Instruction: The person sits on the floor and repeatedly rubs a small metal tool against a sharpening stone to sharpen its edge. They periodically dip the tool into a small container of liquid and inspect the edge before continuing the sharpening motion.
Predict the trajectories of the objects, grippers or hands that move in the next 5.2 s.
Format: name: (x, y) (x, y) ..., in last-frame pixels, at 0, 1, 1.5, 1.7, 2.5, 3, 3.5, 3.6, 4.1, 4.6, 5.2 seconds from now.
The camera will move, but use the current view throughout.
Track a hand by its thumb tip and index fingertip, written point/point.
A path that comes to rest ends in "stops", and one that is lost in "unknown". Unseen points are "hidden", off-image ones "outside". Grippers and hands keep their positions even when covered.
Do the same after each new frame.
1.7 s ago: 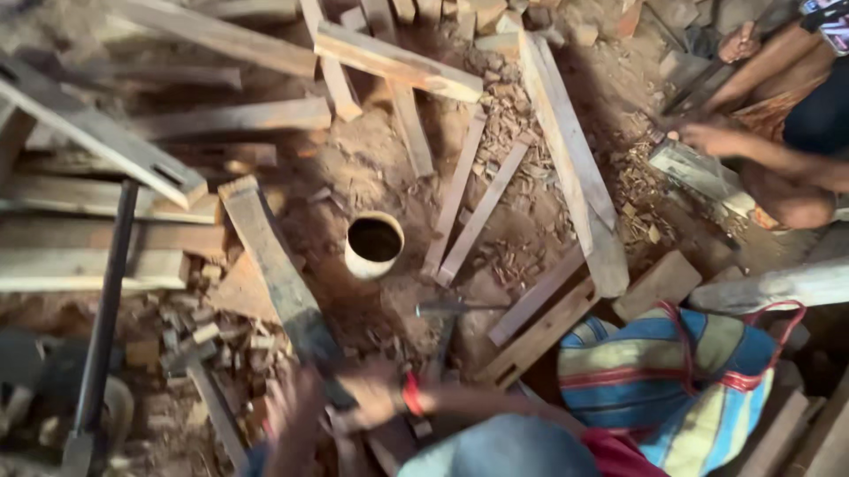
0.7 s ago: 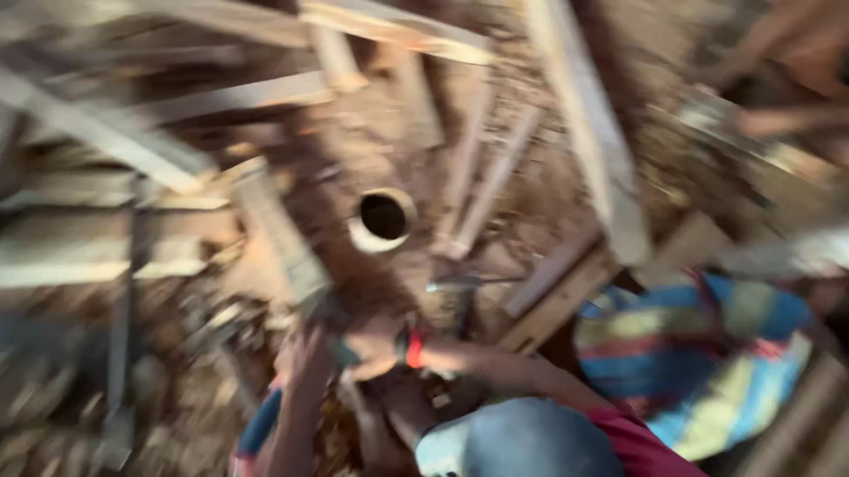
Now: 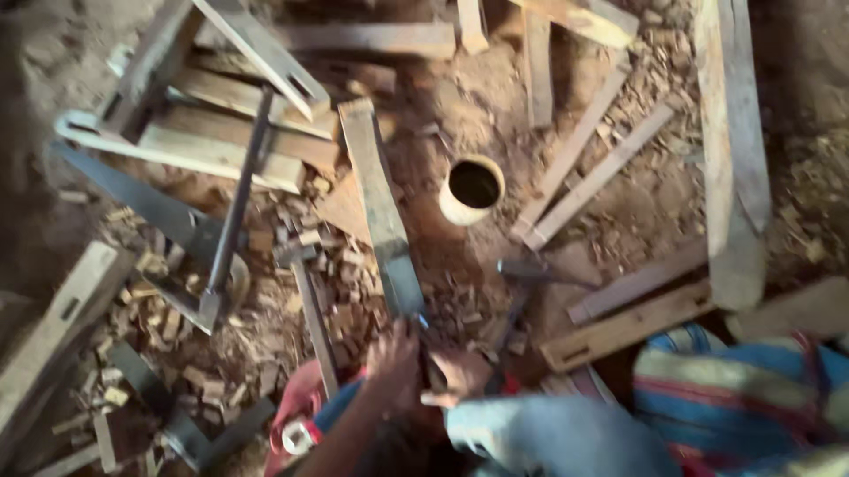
chisel with blue and red handle: (366, 376) (360, 362) (356, 346) (353, 320) (343, 312) (350, 319) (349, 325) (356, 368) (355, 385) (361, 387) (354, 367)
left hand: (403, 329)/(408, 296) (409, 318)/(412, 293) (398, 316)/(404, 284) (395, 296)/(399, 275) (395, 295)/(397, 277) (396, 304)/(399, 276) (396, 303)/(397, 282) (401, 321)/(403, 296) (393, 328)/(396, 305) (398, 338)/(402, 304) (392, 320)/(395, 289)
right hand: (419, 367)/(419, 305) (416, 362)/(423, 306) (412, 351)/(418, 305) (412, 338)/(413, 289) (413, 338)/(419, 298) (415, 347)/(422, 308) (411, 343)/(418, 304) (412, 366)/(415, 319) (411, 365)/(405, 299) (413, 372)/(408, 302) (411, 356)/(408, 311)

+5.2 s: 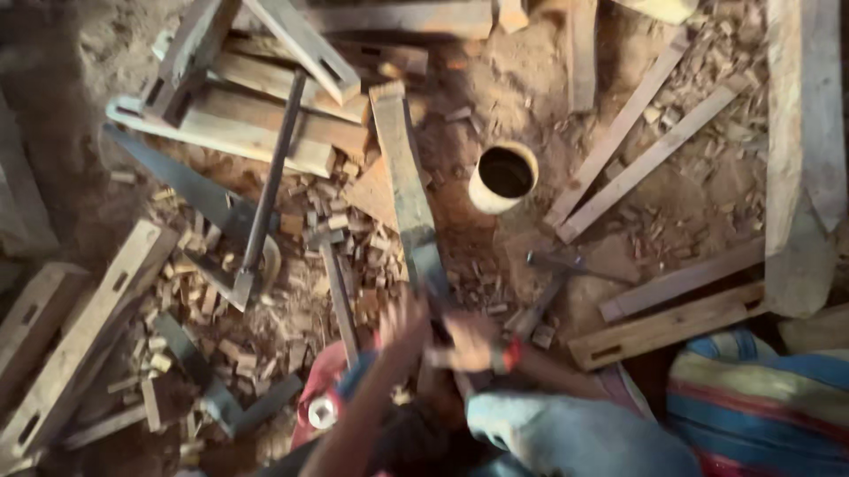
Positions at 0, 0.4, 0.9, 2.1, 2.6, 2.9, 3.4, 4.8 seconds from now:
chisel with blue and red handle: (375, 354) (379, 359) (371, 346) (373, 369) (380, 339) (383, 292) (377, 310) (380, 312)
left hand: (414, 308)/(418, 277) (420, 322)/(419, 281) (415, 306)/(416, 277) (417, 319)/(416, 289) (420, 300)/(419, 288) (424, 271)/(421, 253) (421, 281)/(420, 270) (423, 286)/(423, 269)
right hand: (432, 345)/(430, 301) (430, 353)/(429, 295) (426, 339)/(426, 293) (430, 354)/(424, 298) (432, 342)/(433, 298) (437, 311)/(434, 277) (433, 328)/(432, 288) (428, 321)/(424, 273)

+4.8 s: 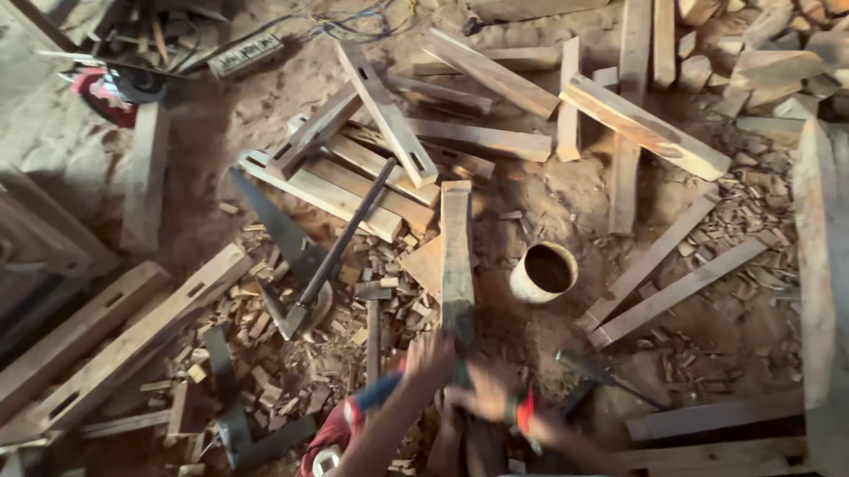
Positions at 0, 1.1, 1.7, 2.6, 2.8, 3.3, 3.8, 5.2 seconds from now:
chisel with blue and red handle: (401, 378) (399, 433) (458, 389) (496, 402) (498, 400) (498, 391) (491, 392) (396, 385)
left hand: (445, 364)/(449, 348) (448, 402)/(457, 366) (456, 345)/(473, 361) (489, 372)/(511, 385) (494, 374)/(516, 388) (489, 376)/(514, 379) (485, 380)/(508, 372) (440, 383)/(448, 357)
right hand: (447, 395)/(452, 347) (451, 435)/(465, 376) (487, 347)/(476, 327) (501, 363)/(508, 353) (503, 368)/(512, 354) (507, 378)/(503, 364) (504, 376)/(502, 362) (456, 409)/(464, 349)

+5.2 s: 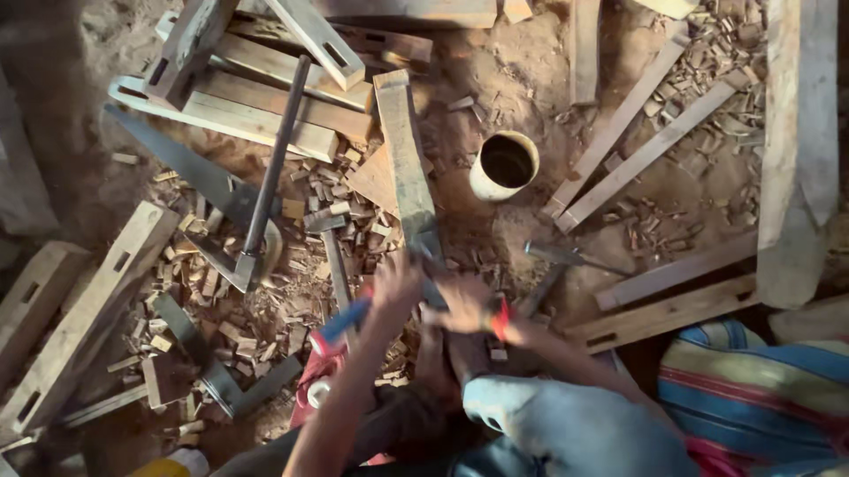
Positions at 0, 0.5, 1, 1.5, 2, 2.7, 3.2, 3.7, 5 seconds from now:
chisel with blue and red handle: (369, 305) (372, 332) (381, 356) (383, 342) (380, 326) (377, 318) (387, 334) (388, 341) (381, 345)
left hand: (414, 291)/(417, 265) (415, 296)/(415, 280) (417, 296)/(418, 276) (425, 294)/(425, 278) (412, 269)/(409, 256) (421, 299)/(423, 272) (423, 299)/(427, 274) (429, 292)/(431, 266) (426, 299)/(431, 275)
right hand: (431, 316)/(429, 258) (424, 330)/(427, 269) (430, 332)/(428, 282) (426, 321)/(427, 278) (427, 328)/(429, 283) (426, 325)/(427, 283) (429, 330)/(431, 276) (436, 341)/(432, 282) (428, 330)/(427, 281)

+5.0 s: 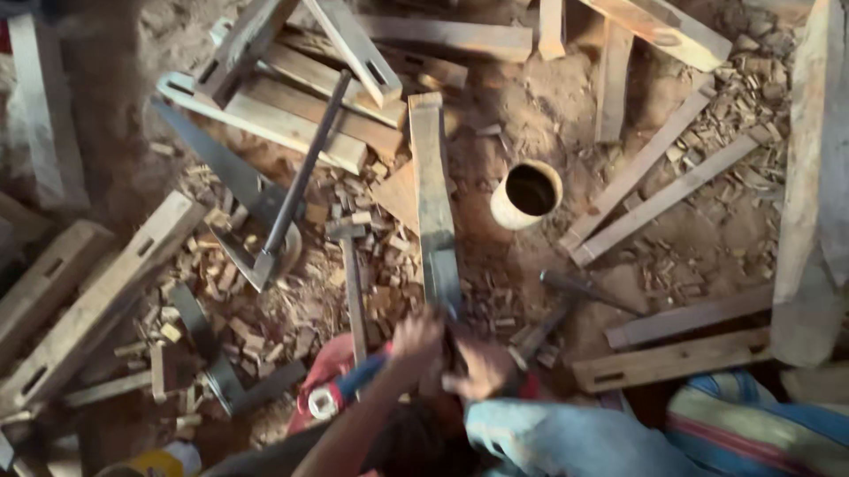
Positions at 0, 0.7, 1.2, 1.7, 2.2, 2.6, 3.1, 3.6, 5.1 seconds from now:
chisel with blue and red handle: (385, 359) (385, 286) (386, 286) (389, 308) (390, 341) (386, 322) (399, 322) (398, 340) (390, 337)
left hand: (434, 317)/(440, 294) (430, 286)/(433, 273) (431, 281)/(430, 273) (435, 288)/(440, 268) (433, 308)/(437, 287) (431, 302)/(431, 289) (441, 299)/(442, 281) (439, 302)/(442, 281) (433, 305)/(435, 290)
right hand: (435, 348)/(439, 300) (436, 324)/(446, 287) (436, 322)/(446, 287) (440, 332)/(444, 288) (439, 346)/(443, 296) (438, 334)/(440, 294) (445, 337)/(448, 301) (444, 340)/(445, 297) (439, 347)/(444, 293)

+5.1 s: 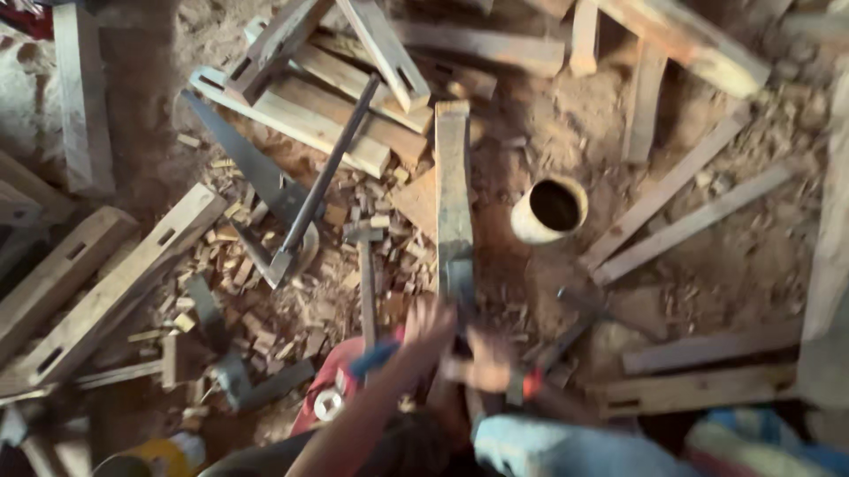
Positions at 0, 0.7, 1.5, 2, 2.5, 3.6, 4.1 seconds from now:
chisel with blue and red handle: (399, 344) (391, 322) (390, 303) (390, 309) (392, 324) (389, 361) (388, 331)

